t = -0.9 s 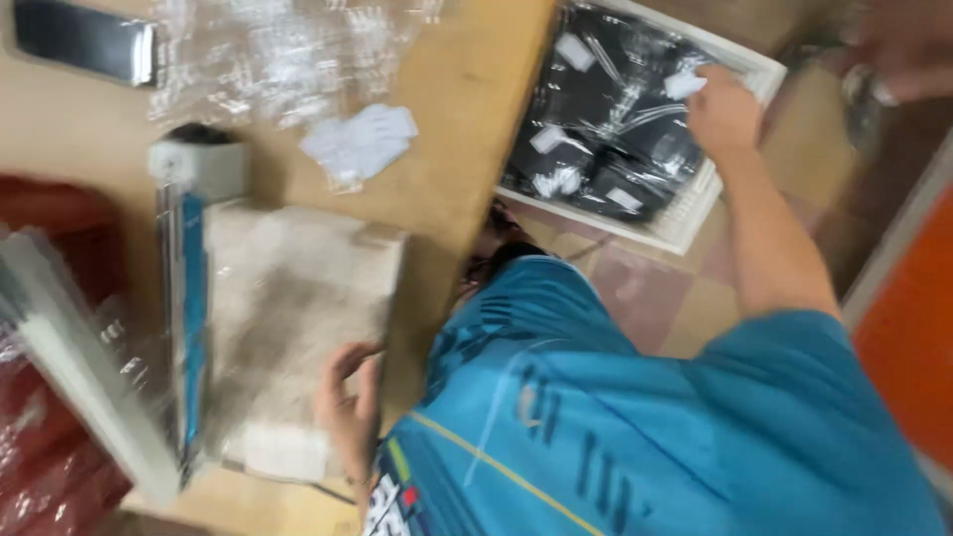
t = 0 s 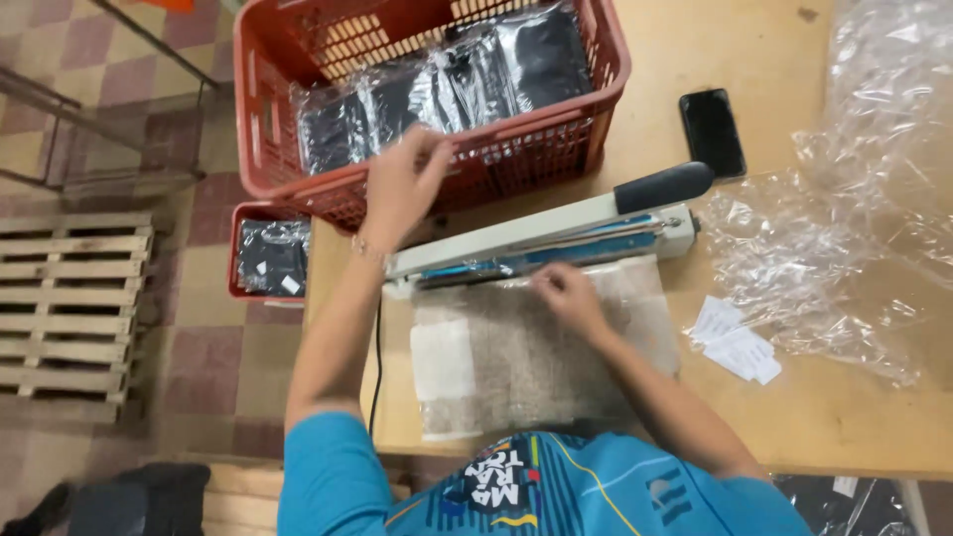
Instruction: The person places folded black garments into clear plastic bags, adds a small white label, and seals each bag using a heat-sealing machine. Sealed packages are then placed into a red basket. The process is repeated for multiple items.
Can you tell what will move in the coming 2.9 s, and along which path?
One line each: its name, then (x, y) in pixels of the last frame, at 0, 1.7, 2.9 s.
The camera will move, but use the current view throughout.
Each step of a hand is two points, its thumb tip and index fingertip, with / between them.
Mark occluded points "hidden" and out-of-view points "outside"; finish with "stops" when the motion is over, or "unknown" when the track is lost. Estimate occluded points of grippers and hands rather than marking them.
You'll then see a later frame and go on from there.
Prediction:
black garment in clear plastic bag: (410, 104) hidden (533, 373)
small white label: hidden (752, 334) (649, 299)
right hand: (535, 286)/(534, 283) (765, 349)/(782, 346) (679, 306)/(676, 301)

